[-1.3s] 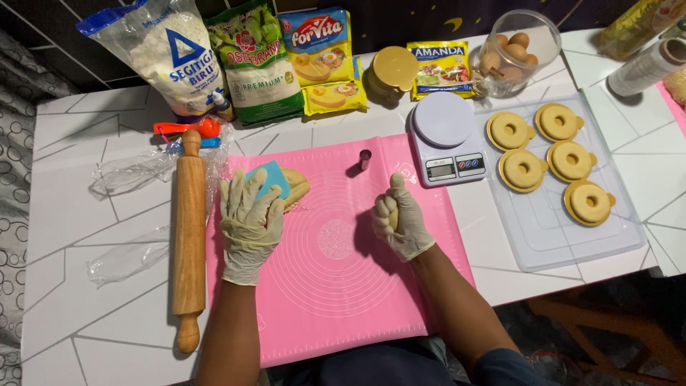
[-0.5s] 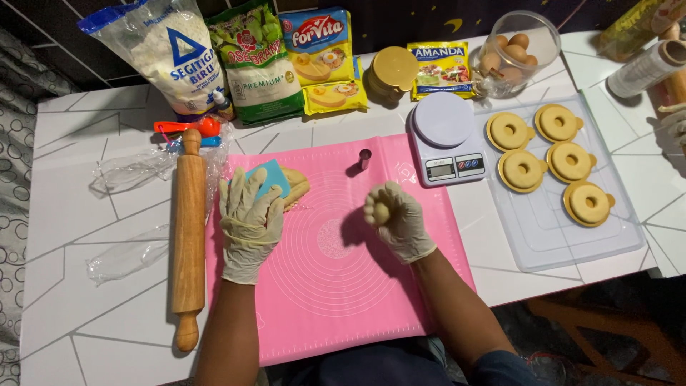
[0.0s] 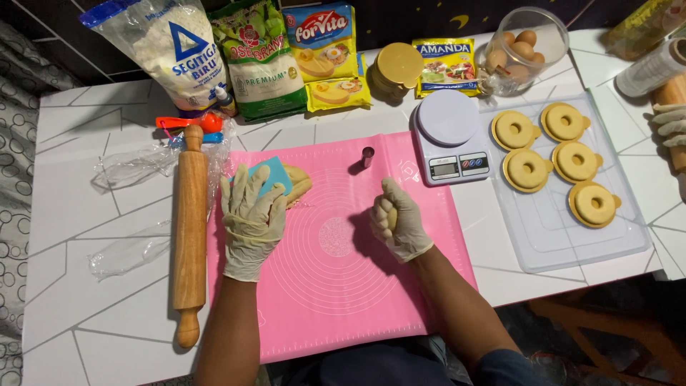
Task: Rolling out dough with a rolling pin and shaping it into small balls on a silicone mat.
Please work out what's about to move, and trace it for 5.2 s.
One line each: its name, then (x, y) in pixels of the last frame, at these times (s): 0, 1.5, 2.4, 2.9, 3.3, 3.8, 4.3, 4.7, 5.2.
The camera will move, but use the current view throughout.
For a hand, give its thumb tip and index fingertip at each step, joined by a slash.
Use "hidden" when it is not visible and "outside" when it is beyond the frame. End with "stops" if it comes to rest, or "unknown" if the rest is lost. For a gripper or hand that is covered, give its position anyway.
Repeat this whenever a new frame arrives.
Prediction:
small dough ball: (391, 218) (368, 201) (382, 211) (371, 203) (391, 217) (399, 205) (400, 186) (392, 205) (380, 214)
left hand: (282, 196)/(284, 187) (285, 199)/(286, 190) (290, 204)/(291, 196) stops
right hand: (389, 178)/(387, 205) (377, 190)/(361, 185) (372, 182)/(364, 187) (371, 188)/(358, 179) (375, 186)/(378, 196) (397, 171)/(383, 183) (396, 173)/(395, 170) (387, 175)/(386, 187) (370, 179)/(372, 195)

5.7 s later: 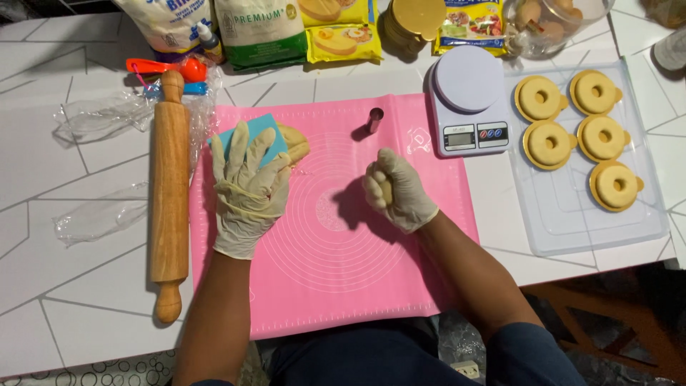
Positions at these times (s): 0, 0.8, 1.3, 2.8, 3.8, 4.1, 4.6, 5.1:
small dough ball: (385, 191) (377, 189) (382, 192) (388, 185) (371, 171) (388, 183) (377, 184) (384, 178)
right hand: (381, 152)/(381, 174) (368, 162)/(365, 175) (367, 161)/(373, 180) (378, 151)/(371, 158) (374, 153)/(360, 146) (387, 145)/(384, 166) (385, 146)/(366, 165) (386, 144)/(363, 158)

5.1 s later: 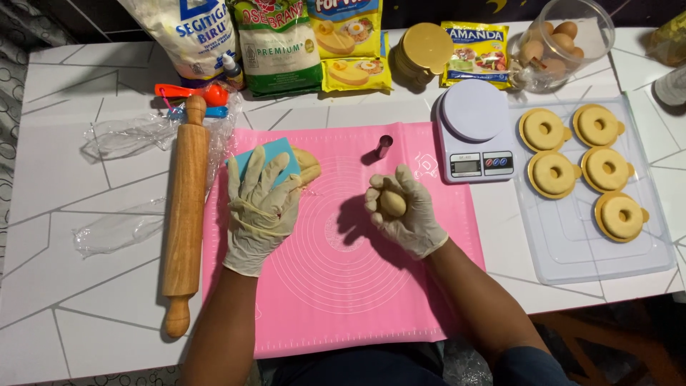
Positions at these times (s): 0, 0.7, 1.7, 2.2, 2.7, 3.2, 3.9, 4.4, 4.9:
small dough ball: (392, 204) (393, 212) (354, 209) (339, 220) (334, 234) hidden hidden (347, 204) (369, 210)
left hand: (298, 190)/(301, 180) (299, 188)/(301, 179) (291, 176)/(316, 156) (277, 189)/(345, 170) (306, 179)/(345, 168) (315, 176)/(355, 169) (308, 165)/(338, 134) (296, 160)/(328, 98) (318, 155)/(319, 103)
right hand: (395, 170)/(372, 183) (395, 174)/(381, 192) (352, 231)/(360, 181) (349, 226)/(347, 202) (346, 245)/(336, 209) (336, 253)/(331, 177) (332, 252)/(336, 129) (341, 208)/(350, 117) (343, 200)/(396, 101)

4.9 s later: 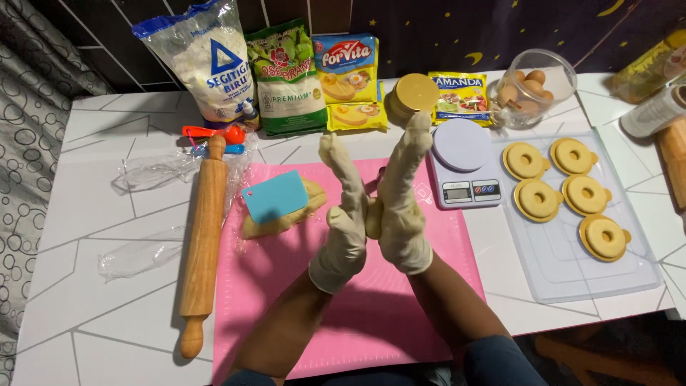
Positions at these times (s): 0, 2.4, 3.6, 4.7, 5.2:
small dough ball: (373, 219) (361, 205) (340, 211) (356, 243) (344, 239)
left hand: (329, 176)/(330, 134) (313, 185)/(319, 138) (310, 171)/(308, 139) (320, 215)/(328, 189) (324, 214)/(336, 184)
right hand: (352, 209)/(392, 130) (368, 175)/(364, 127) (361, 194)/(363, 157) (362, 210)/(366, 170) (364, 196)/(355, 172)

